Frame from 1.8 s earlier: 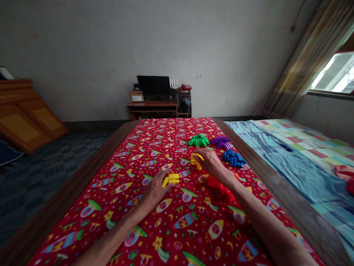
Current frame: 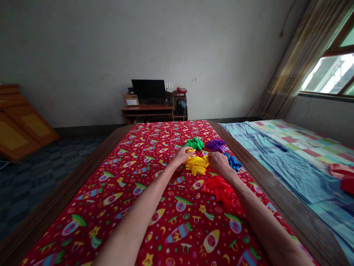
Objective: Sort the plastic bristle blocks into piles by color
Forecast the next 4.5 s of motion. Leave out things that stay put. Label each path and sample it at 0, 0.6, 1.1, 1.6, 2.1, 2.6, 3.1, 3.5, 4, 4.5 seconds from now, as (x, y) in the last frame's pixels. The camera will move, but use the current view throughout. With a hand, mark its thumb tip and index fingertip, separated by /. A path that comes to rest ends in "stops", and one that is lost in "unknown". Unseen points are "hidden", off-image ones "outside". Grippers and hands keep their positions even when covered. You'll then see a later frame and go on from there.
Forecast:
left hand: (194, 152)/(193, 151) (182, 151)/(186, 150) (135, 186)/(140, 185) (137, 187)/(143, 184) stops
right hand: (210, 157)/(211, 161) (210, 152)/(211, 158) (156, 241)/(154, 227) (158, 215)/(156, 197) (159, 214)/(156, 198) (159, 214)/(156, 198) (159, 213)/(157, 198) (160, 209)/(154, 194) (247, 143)/(230, 147) (212, 152)/(203, 155)

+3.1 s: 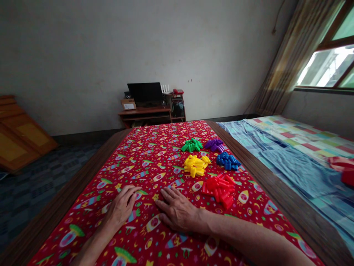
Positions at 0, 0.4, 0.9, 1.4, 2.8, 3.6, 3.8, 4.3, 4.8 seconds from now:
pile of multicolored plastic blocks: (210, 165) (210, 165) (210, 165) (207, 165) (180, 162) (164, 172) (167, 176) (169, 180) (164, 190)
left hand: (136, 192)/(141, 190) (136, 193)/(141, 190) (136, 193)/(141, 189) (136, 192)/(141, 189) (183, 182)/(182, 179) (161, 178)/(162, 165) (159, 178)/(160, 163) (170, 182)/(166, 164) (142, 197)/(146, 181)
right hand: (158, 219)/(156, 203) (159, 214)/(152, 200) (244, 141)/(228, 146) (210, 153)/(202, 156) unknown

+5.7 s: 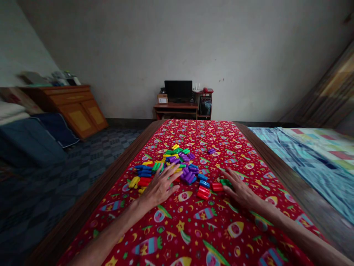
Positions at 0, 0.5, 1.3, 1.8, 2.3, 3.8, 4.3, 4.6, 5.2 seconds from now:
pile of multicolored plastic blocks: (169, 170) (160, 167) (159, 167) (155, 168) (159, 170) (167, 172) (168, 173) (166, 175) (167, 177)
left hand: (177, 185)/(183, 173) (173, 177)/(178, 164) (171, 175)/(171, 161) (187, 174)/(186, 167) (165, 162)/(165, 153) (171, 160)/(171, 155) (182, 154)/(180, 156) (162, 165)/(165, 161) (173, 171)/(172, 158)
right hand: (225, 187)/(221, 172) (171, 175)/(167, 160) (182, 147)/(178, 146) (216, 156)/(215, 160) (217, 155)/(216, 157) (217, 155)/(216, 157) (217, 155)/(216, 157) (217, 155)/(216, 157) (184, 187)/(179, 168)

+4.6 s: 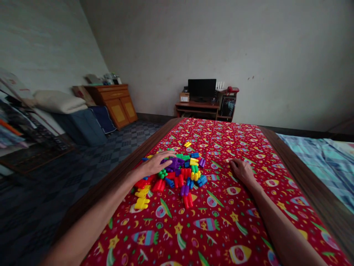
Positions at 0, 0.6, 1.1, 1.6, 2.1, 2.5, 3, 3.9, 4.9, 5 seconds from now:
pile of multicolored plastic blocks: (174, 173) (174, 175) (177, 180) (181, 180) (181, 176) (176, 167) (178, 165) (176, 166) (196, 176) (195, 178)
left hand: (171, 162)/(175, 158) (180, 170)/(182, 157) (153, 181)/(152, 166) (164, 147)/(167, 145) (207, 226)/(218, 214) (195, 181)/(203, 177) (170, 196)/(183, 190) (153, 143)/(160, 142) (213, 148)/(219, 149) (220, 150)/(226, 150)
right hand: (231, 162)/(230, 163) (189, 188)/(187, 168) (209, 165)/(203, 162) (236, 161)/(233, 159) (234, 162)/(231, 162) (234, 162)/(231, 161) (233, 162)/(230, 163) (267, 174)/(265, 170) stops

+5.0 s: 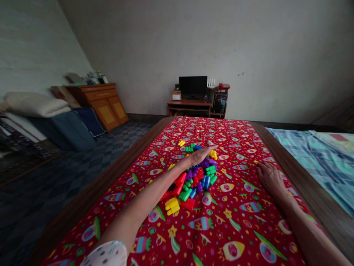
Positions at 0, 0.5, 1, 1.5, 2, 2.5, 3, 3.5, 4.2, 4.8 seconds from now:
pile of multicolored plastic blocks: (188, 177) (190, 176) (189, 178) (189, 178) (193, 177) (201, 178) (199, 176) (200, 172) (204, 180) (205, 183)
left hand: (211, 148)/(218, 148) (202, 146)/(203, 143) (174, 153)/(178, 151) (154, 161)/(155, 154) (175, 217)/(177, 178) (209, 186)/(207, 157) (198, 212)/(197, 177) (185, 150)/(186, 144) (214, 153)/(217, 142) (212, 200)/(221, 184)
right hand: (258, 167)/(255, 165) (258, 167)/(255, 166) (258, 167)/(255, 167) (258, 168)/(254, 167) (219, 171)/(214, 164) (226, 167)/(221, 161) (224, 168)/(218, 162) (219, 174)/(217, 162) (228, 165)/(222, 167) (224, 168)/(220, 158)

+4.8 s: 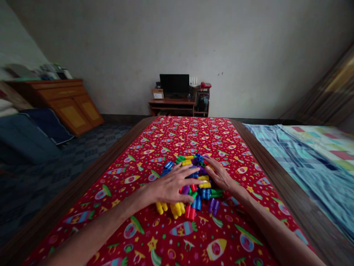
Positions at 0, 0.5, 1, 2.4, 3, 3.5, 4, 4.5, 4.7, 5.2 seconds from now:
purple plastic block: hidden (208, 156) (208, 156) (212, 150) (238, 146) stops
purple plastic block: hidden hidden hidden (194, 157) (194, 157) (192, 157) (235, 147) stops
red plastic block: hidden (203, 160) (203, 160) (203, 160) (203, 160) (203, 160) (203, 160) (203, 160) (205, 158) (209, 144)
left hand: (194, 203)/(204, 185) (181, 175)/(185, 163) (172, 164)/(177, 157) (168, 169)/(175, 162) stops
right hand: (206, 167)/(202, 158) (198, 182)/(190, 168) (195, 176)/(191, 164) (214, 154)/(213, 151) (239, 149)/(238, 151) (193, 162)/(188, 160) (236, 149)/(237, 149) (212, 158)/(210, 159) (208, 164)/(207, 162) (214, 151)/(211, 153)

